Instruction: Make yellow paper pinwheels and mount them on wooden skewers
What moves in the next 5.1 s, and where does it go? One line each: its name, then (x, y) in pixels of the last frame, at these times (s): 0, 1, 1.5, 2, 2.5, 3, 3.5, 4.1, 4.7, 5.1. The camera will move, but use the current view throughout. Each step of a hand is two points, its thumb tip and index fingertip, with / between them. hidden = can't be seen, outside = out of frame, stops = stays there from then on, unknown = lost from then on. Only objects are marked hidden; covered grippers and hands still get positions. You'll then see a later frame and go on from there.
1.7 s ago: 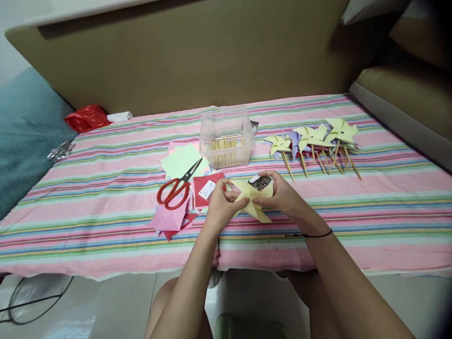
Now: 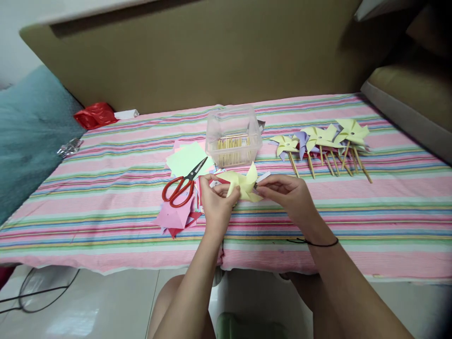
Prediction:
yellow paper pinwheel: (244, 186) (243, 184) (244, 184) (246, 184) (248, 184) (251, 186) (254, 188) (255, 192) (253, 188) (252, 188)
left hand: (240, 186)/(218, 181) (247, 187)/(222, 182) (247, 187)/(223, 182) (248, 188)/(225, 183) (249, 188)/(225, 181) (250, 189)/(226, 182) (250, 189)/(226, 180) stops
right hand: (257, 190)/(259, 187) (250, 189)/(250, 190) (250, 189)/(251, 191) (251, 190)/(252, 190) (252, 189)/(257, 190) (253, 190)/(270, 163) (252, 191)/(272, 159) (253, 192)/(271, 158) (254, 190)/(271, 161) (254, 190)/(269, 163)

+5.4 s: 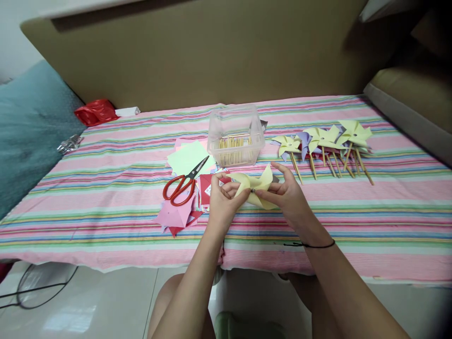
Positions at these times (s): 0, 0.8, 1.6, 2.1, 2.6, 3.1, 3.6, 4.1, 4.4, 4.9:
yellow paper pinwheel: (254, 187) (253, 189) (207, 178) (197, 195) (188, 200) (199, 198) (212, 204) (210, 204) (215, 204) (212, 205)
wooden skewer: hidden hidden hidden hidden hidden (237, 142) (231, 198) (229, 193) stops
left hand: (253, 187)/(229, 178) (254, 190)/(229, 178) (206, 174)/(198, 173) (190, 187)/(184, 181) (179, 192)/(173, 181) (191, 190)/(187, 177) (208, 195)/(199, 173) (205, 196)/(198, 178) (208, 195)/(199, 176) (203, 194)/(195, 177)
right hand: (256, 190)/(271, 163) (254, 190)/(269, 163) (276, 168)/(276, 164) (213, 129)/(217, 124) (226, 119)/(225, 122) (235, 143)/(230, 148) (237, 195)/(233, 206) (239, 196)/(236, 200) stops

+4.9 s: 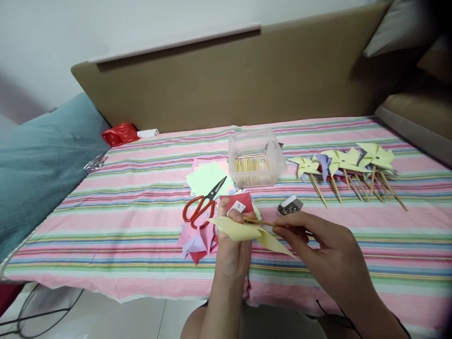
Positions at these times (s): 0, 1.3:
yellow paper pinwheel: (251, 234) (228, 202)
wooden skewer: (265, 223) (255, 219)
left hand: (245, 223)/(227, 201) (228, 200)/(215, 194)
right hand: (277, 227)/(275, 228) (273, 231)/(272, 238)

